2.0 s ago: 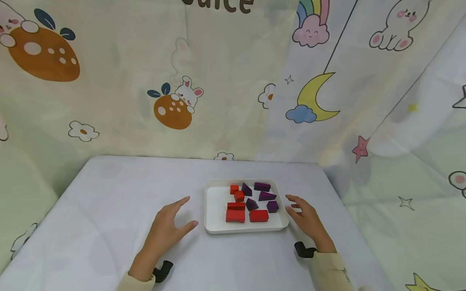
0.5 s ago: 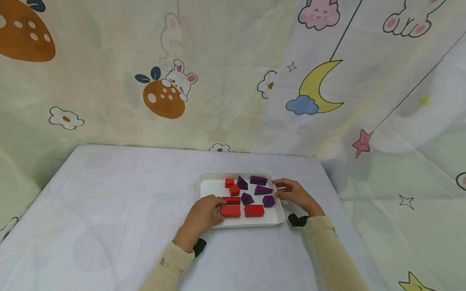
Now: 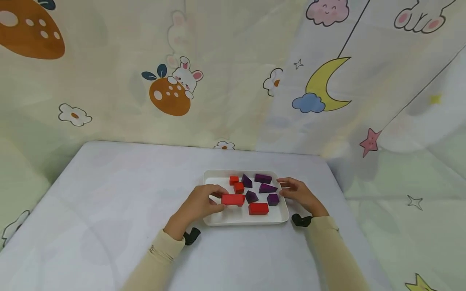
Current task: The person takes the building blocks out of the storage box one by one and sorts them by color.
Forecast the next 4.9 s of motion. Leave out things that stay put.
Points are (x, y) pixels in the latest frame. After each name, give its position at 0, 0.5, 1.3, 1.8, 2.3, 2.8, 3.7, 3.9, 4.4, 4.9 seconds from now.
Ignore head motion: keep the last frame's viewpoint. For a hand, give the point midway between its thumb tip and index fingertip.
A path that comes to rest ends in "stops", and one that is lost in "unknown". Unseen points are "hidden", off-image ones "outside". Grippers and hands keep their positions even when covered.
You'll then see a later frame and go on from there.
red arch block: (233, 200) (201, 181) (183, 183) stops
thick red rectangular block: (258, 209) (258, 209) (258, 209) (258, 209) (258, 209) (258, 209) (258, 209) (258, 209) (259, 210) (249, 202)
left hand: (229, 203) (197, 183) (179, 184) (179, 182) (201, 184) (229, 196) (254, 207) (255, 208) (256, 211) (246, 202)

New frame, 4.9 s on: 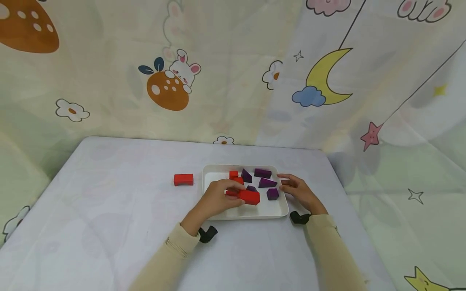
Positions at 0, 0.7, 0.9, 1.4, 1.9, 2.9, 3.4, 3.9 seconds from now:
thick red rectangular block: (249, 197) (195, 178) (179, 174) (162, 176) (161, 179) stops
left hand: (246, 198) (191, 179) (174, 175) (157, 175) (157, 179) (182, 177) (211, 186) (232, 189)

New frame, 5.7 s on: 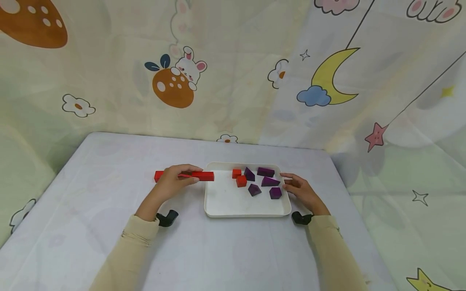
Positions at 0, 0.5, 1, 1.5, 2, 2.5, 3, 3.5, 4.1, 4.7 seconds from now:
slim red bar block: (202, 175) (159, 167) (141, 172) (141, 176) stops
left hand: (201, 176) (156, 167) (136, 174) (137, 177) (143, 166) (176, 159) (212, 160) (233, 161) (238, 168) (238, 172)

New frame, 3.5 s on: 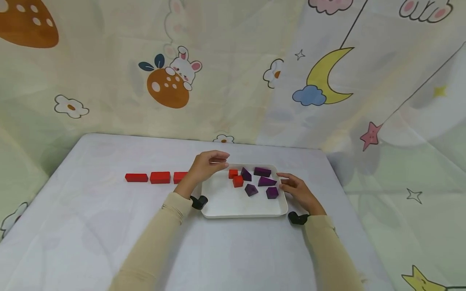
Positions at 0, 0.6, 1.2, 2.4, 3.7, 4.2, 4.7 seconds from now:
small red cube block: (233, 173) (233, 173) (233, 171) (165, 160) (116, 177) stops
left hand: (229, 161) (234, 168) (235, 172) (164, 158) (113, 176) (117, 160) (146, 153)

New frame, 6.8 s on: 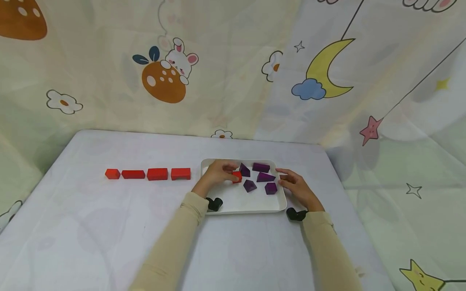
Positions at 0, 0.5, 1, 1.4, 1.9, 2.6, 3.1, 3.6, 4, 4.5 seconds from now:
larger red cube block: (237, 177) (236, 173) (231, 163) (203, 159) (156, 159) (98, 162) (96, 170) stops
left hand: (239, 174) (239, 173) (233, 163) (204, 158) (156, 157) (98, 158) (94, 168) (94, 165) (104, 159) (137, 159)

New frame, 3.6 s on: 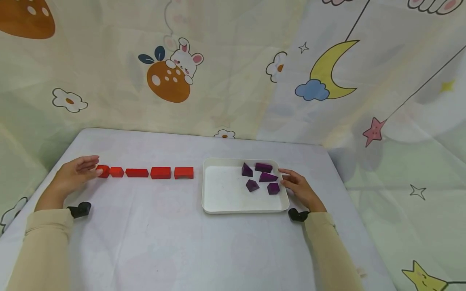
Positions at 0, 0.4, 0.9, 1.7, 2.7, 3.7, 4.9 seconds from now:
purple trapezoid block: (252, 185) (252, 185) (252, 185) (252, 185) (252, 185) (252, 185) (201, 180)
left hand: (98, 163) (109, 157) (141, 158) (195, 165) (244, 179) (257, 184) (200, 179)

